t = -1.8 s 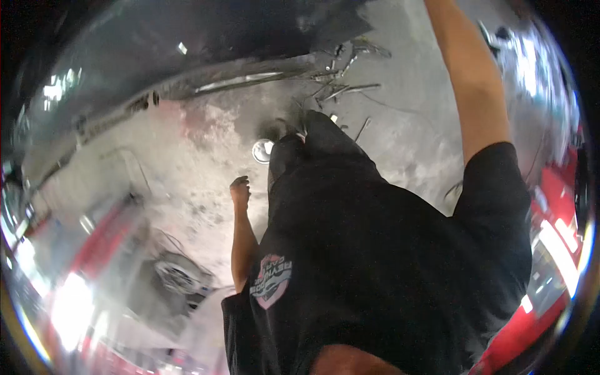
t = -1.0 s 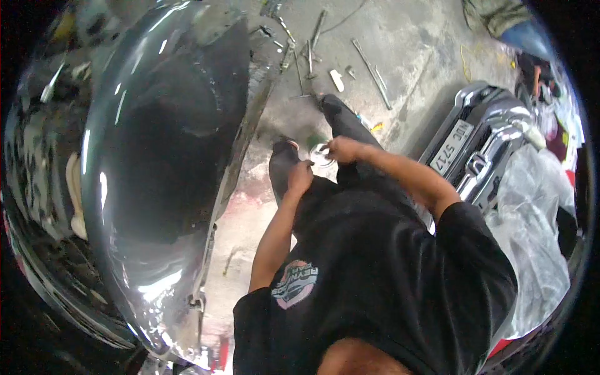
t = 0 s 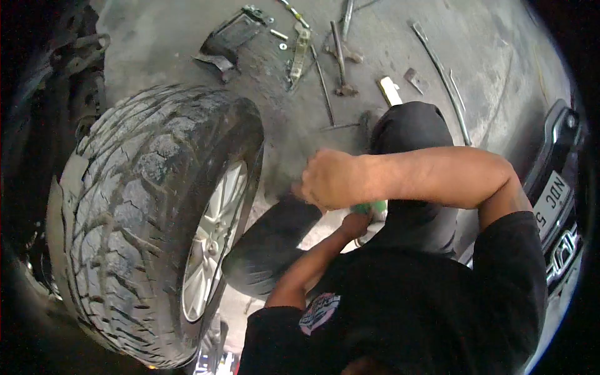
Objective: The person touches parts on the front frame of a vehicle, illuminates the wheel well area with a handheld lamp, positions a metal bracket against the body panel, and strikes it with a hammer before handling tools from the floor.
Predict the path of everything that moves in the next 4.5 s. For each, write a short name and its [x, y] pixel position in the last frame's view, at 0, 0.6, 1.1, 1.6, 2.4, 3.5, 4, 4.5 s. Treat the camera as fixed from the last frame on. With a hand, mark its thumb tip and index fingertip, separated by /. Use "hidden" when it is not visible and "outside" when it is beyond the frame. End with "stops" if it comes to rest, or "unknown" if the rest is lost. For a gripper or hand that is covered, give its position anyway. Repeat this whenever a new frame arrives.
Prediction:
yellow handheld work lamp: [135, 356] [135, 356] [129, 359] [122, 362] [94, 352] [97, 366] [98, 367] [108, 374]
left hand: [365, 223]/[373, 209] [349, 206]/[341, 192] outside outside outside/[124, 359] outside/[118, 358] outside/[116, 356] outside/[120, 360]
right hand: [335, 205]/[320, 193] [310, 193]/[286, 182] [412, 274]/[394, 283] [413, 276]/[400, 276] [486, 131]/[484, 106] [464, 92]/[458, 74] [470, 82]/[466, 68] [470, 85]/[466, 72]

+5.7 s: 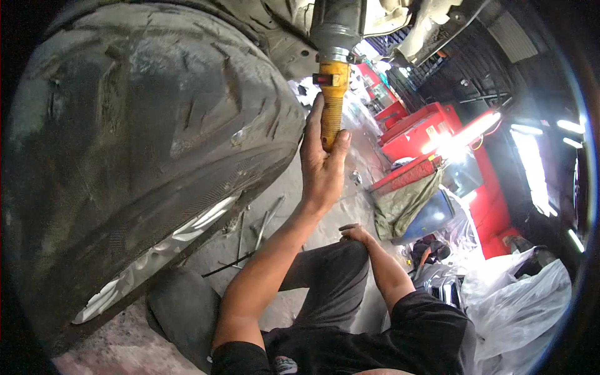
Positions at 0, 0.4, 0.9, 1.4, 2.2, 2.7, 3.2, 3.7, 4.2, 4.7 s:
yellow handheld work lamp: [334, 73] [334, 72] [330, 70] [336, 68] [330, 69] [330, 80] [331, 104] [358, 121] [367, 104] [350, 98]
left hand: [346, 135]/[322, 100] [350, 134]/[321, 100] [351, 133]/[320, 99] [355, 135]/[323, 98] [356, 137]/[323, 99] [356, 145]/[324, 107] [357, 163]/[327, 131] [372, 179]/[346, 145] [370, 159]/[344, 124] [361, 155]/[329, 120]
right hand: [343, 236]/[339, 234] [344, 235]/[340, 230] [345, 235]/[341, 231] [347, 234]/[342, 231] [346, 236]/[342, 232] [348, 234]/[342, 230] [349, 232]/[342, 227] [341, 208]/[335, 200] [305, 209]/[296, 202] [306, 202]/[297, 193]

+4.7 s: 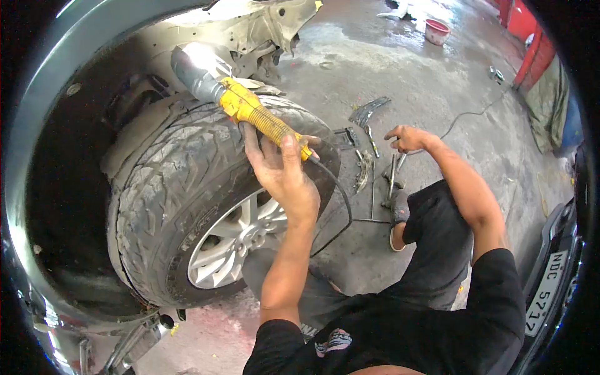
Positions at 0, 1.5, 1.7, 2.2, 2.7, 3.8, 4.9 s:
yellow handheld work lamp: [234, 97] [215, 97] [204, 98] [191, 95] [177, 102] [178, 99] [174, 97]
left hand: [289, 136]/[254, 118] [272, 134]/[240, 118] [261, 133]/[230, 116] [245, 124]/[220, 104] [230, 126]/[200, 109] stops
right hand: [395, 147]/[386, 139] [402, 144]/[390, 137] [416, 143]/[406, 136] [431, 150]/[425, 144] [418, 150]/[411, 144] [414, 154]/[408, 150] [414, 154]/[409, 152]

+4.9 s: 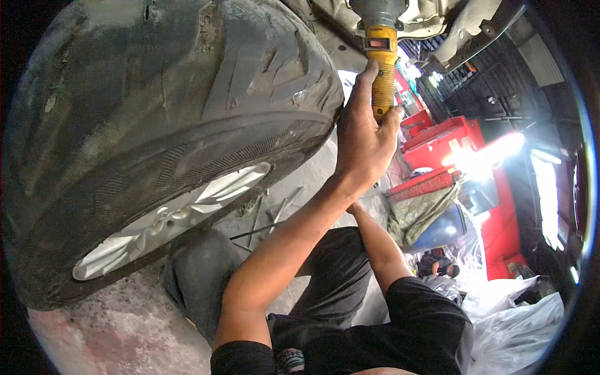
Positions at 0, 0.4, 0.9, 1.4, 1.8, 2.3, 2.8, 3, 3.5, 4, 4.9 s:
yellow handheld work lamp: [381, 41] [379, 44] [383, 50] [389, 61] [395, 68] [399, 83] [402, 85] [406, 88] [410, 89] [411, 85] [411, 82]
left hand: [397, 111]/[375, 67] [396, 112]/[376, 68] [402, 119]/[377, 73] [401, 130]/[376, 83] [398, 134]/[374, 90] [399, 141]/[374, 98] [401, 140]/[373, 98] [404, 142]/[378, 99] stops
right hand: [327, 205]/[320, 202] [327, 204]/[320, 200] [329, 204]/[321, 197] [331, 199]/[320, 192] [334, 196]/[323, 187] [332, 192]/[323, 183] [342, 192]/[334, 183] stops

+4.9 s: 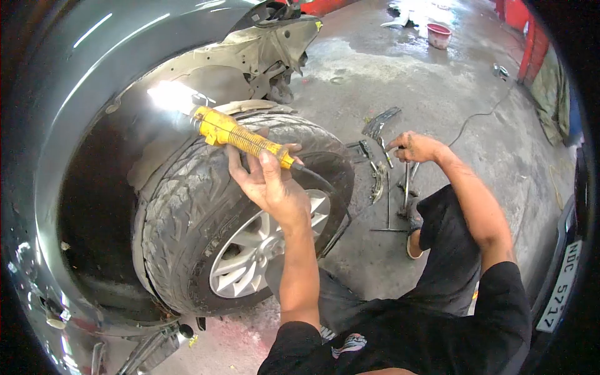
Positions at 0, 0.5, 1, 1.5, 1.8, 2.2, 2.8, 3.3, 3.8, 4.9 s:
yellow handheld work lamp: [221, 120] [217, 121] [232, 117] [355, 96] [384, 93] [397, 97] [391, 81] [362, 80] [402, 62] [448, 51]
right hand: [403, 156]/[391, 151] [401, 154]/[388, 148] [405, 155]/[392, 149] [399, 155]/[387, 147] [402, 155]/[390, 145] [390, 164]/[374, 154] [377, 141]/[368, 128] [379, 126]/[368, 120] [397, 116]/[387, 108] [410, 110]/[408, 107]

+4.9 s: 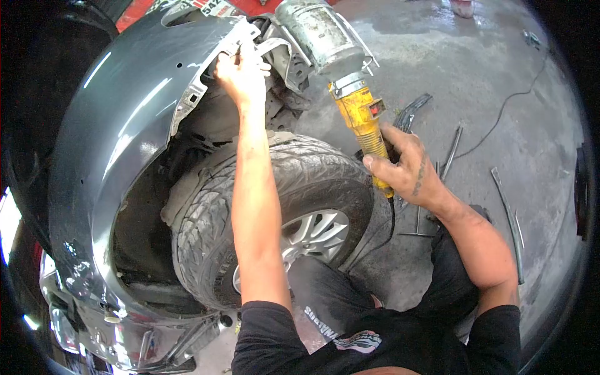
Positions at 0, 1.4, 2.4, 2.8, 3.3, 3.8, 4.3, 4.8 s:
yellow handheld work lamp: [357, 107] [444, 242] [412, 240] [422, 224] stops
metal-handled hammer: [436, 190] [436, 190] [436, 190] [436, 190] [436, 190] [436, 190] [455, 190] [462, 127]
flat metal block: hidden hidden hidden [492, 217] [485, 215] [425, 213] [389, 237] [375, 211]
left hand: [249, 41]/[248, 46] [328, 154]/[345, 125] [414, 227]/[408, 220] [404, 246]/[399, 240] [409, 253]/[402, 249] [420, 196]/[426, 200] [387, 220]/[394, 223] [366, 215]/[381, 203]
right hand: [369, 158]/[377, 144] [432, 201]/[417, 190] [483, 179]/[485, 152] [511, 236]/[511, 233] [486, 222]/[489, 211] [444, 195]/[444, 190] [440, 201]/[441, 197] [464, 153]/[462, 144]

